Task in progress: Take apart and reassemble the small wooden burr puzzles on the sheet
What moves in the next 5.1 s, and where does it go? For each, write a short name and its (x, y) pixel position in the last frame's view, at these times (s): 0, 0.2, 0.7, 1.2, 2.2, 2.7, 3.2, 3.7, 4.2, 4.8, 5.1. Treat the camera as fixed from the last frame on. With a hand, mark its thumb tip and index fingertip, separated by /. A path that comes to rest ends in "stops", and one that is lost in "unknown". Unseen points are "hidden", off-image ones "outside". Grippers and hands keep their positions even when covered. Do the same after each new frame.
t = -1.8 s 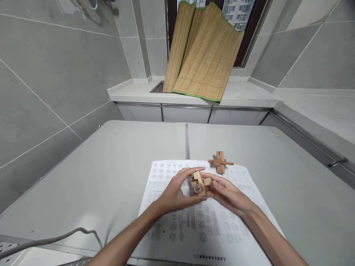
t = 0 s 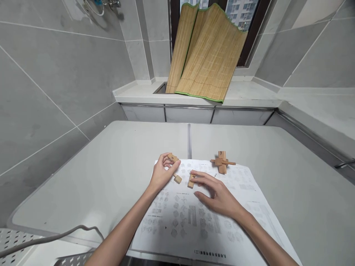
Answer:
light notched wooden block: (172, 158) (165, 158) (167, 176) (162, 173) (154, 167) stops
light notched wooden block: (191, 180) (191, 179) (186, 173) (188, 174) (163, 165) stops
brown C-slotted wooden slat with logo: (222, 161) (222, 161) (222, 161) (222, 161) (222, 161) (222, 161) (222, 160) (215, 161) (206, 164) stops
brown C-slotted wooden slat: (219, 163) (219, 163) (219, 163) (219, 163) (219, 163) (219, 163) (218, 161) (214, 165) (205, 173) stops
brown wooden slat with closed slot: (225, 163) (225, 163) (225, 163) (225, 163) (225, 163) (224, 162) (224, 162) (215, 163) (206, 169) stops
left hand: (179, 161)/(172, 155) (172, 163)/(164, 155) (176, 185)/(171, 165) (198, 185)/(200, 168) (198, 169)/(197, 167) (199, 168)/(197, 173) (199, 168)/(197, 173) (200, 164)/(198, 168) (198, 162)/(197, 164) (198, 165)/(197, 168) (197, 166)/(198, 168)
right hand: (197, 193)/(188, 181) (196, 195)/(187, 186) (194, 196)/(186, 190) (201, 178)/(199, 180) (211, 168)/(211, 169) (220, 163)/(224, 156) (230, 160)/(228, 163) (224, 163)/(222, 164) (214, 168)/(212, 167) stops

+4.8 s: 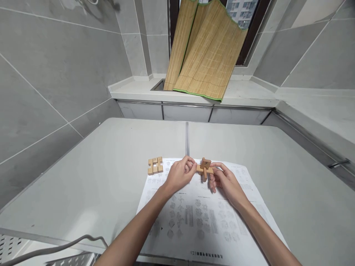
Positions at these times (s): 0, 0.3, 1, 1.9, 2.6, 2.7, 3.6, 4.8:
brown C-slotted wooden slat with logo: (206, 165) (206, 165) (202, 165) (191, 156) (203, 165) (207, 168) (201, 166) (199, 164)
brown C-slotted wooden slat: (205, 174) (204, 174) (202, 175) (214, 167) (204, 181) stops
brown wooden slat with closed slot: (205, 169) (204, 169) (200, 170) (196, 158) (208, 171) (207, 172) (202, 171) (200, 172)
left hand: (195, 164)/(195, 167) (195, 165)/(196, 167) (200, 167)/(199, 167) (191, 154)/(189, 159) (204, 165)/(200, 166) (205, 166)/(200, 168) (206, 180)/(203, 170) (205, 176)/(201, 165)
right hand: (212, 167)/(210, 167) (211, 167)/(209, 168) (210, 167)/(210, 165) (206, 173)/(214, 156) (198, 183)/(215, 153) (198, 181)/(208, 156) (208, 171)/(203, 171) (207, 173)/(203, 172)

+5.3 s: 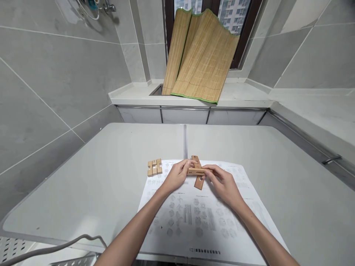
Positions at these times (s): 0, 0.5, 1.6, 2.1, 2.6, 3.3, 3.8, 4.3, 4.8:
brown C-slotted wooden slat with logo: (196, 163) (194, 162) (192, 161) (192, 168) (194, 172) (194, 172) hidden hidden hidden
brown C-slotted wooden slat: (200, 181) (200, 181) (200, 181) (200, 181) (200, 181) (200, 181) (190, 180) (181, 176) (175, 173)
brown wooden slat with closed slot: (197, 171) (199, 171) (211, 176) (210, 186) (209, 185) (207, 182) (196, 179) (182, 170) (178, 166)
left hand: (191, 161)/(198, 165) (195, 171)/(202, 167) (190, 167)/(196, 163) (183, 171)/(196, 171) (184, 173)/(197, 175) (188, 170)/(196, 168) (203, 190)/(206, 172) (184, 170)/(187, 164) (180, 169)/(184, 158)
right hand: (205, 170)/(201, 170) (204, 171)/(201, 169) (215, 162)/(214, 174) (208, 167)/(217, 182) (207, 169)/(208, 174) (210, 168)/(208, 172) (206, 169)/(203, 169) stops

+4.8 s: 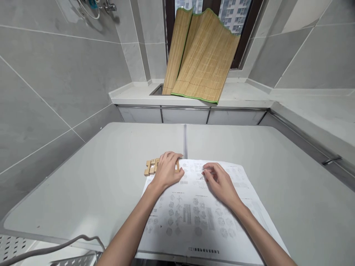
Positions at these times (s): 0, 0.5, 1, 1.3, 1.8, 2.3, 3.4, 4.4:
light notched wooden block: (148, 168) (148, 168) (146, 172) (147, 173) (146, 173) hidden hidden (190, 185)
light notched wooden block: (153, 166) (153, 167) (151, 169) (151, 170) (150, 171) (151, 174) (201, 189) (198, 185)
light notched wooden block: (156, 164) (156, 164) (155, 167) (155, 168) (154, 169) (155, 173) (208, 190) (206, 188)
brown C-slotted wooden slat: (177, 176) (167, 172) stops
left hand: (180, 168)/(184, 158) (149, 161)/(150, 159) (159, 172)/(157, 159) (161, 172)/(159, 159) (160, 173)/(159, 161) (164, 179)/(158, 167) (217, 208)/(210, 182) (199, 203)/(194, 180)

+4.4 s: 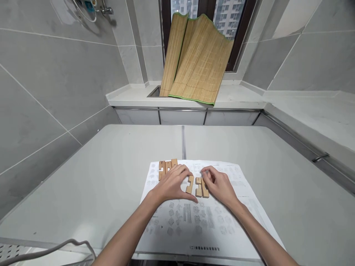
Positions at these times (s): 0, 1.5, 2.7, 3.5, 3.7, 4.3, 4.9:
light notched wooden block: (190, 185) (183, 174) (185, 171) (187, 179) (187, 179) (188, 172) (192, 174)
light notched wooden block: (199, 186) (199, 186) (199, 186) (199, 186) (197, 184) (207, 166) (207, 159)
light notched wooden block: (205, 188) (204, 185) (204, 167) (206, 173) (204, 169) stops
left hand: (198, 203)/(193, 180) (193, 187)/(186, 167) (196, 185)/(189, 162) (198, 197)/(191, 173) (197, 197)/(191, 175) (198, 185)/(192, 162) (202, 188)/(195, 164)
right hand: (203, 173)/(201, 175) (201, 180)/(200, 177) (207, 167)/(204, 173) (205, 171)/(205, 169) (198, 182)/(198, 172) (204, 173)/(207, 160) (209, 166)/(205, 156)

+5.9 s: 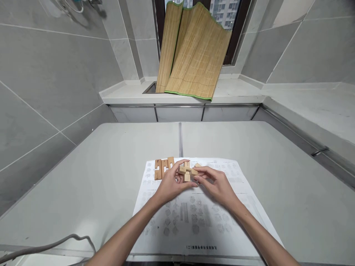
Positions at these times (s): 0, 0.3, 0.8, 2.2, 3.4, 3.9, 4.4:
light notched wooden block: (187, 173) (187, 170) (193, 163) (190, 165) (190, 177) stops
light notched wooden block: (197, 166) (197, 166) hidden (203, 161) (188, 171) (194, 175) (192, 175)
left hand: (199, 185)/(189, 162) (197, 185)/(190, 160) (193, 173)/(195, 171) (187, 166)/(189, 170) (187, 166)/(193, 167) (193, 176)/(196, 165) (201, 188)/(197, 167)
right hand: (195, 177)/(191, 171) (194, 180)/(191, 175) (195, 177)/(196, 175) (204, 164)/(201, 164) (195, 177)/(192, 174) (198, 174)/(199, 165) (199, 173)/(194, 170)

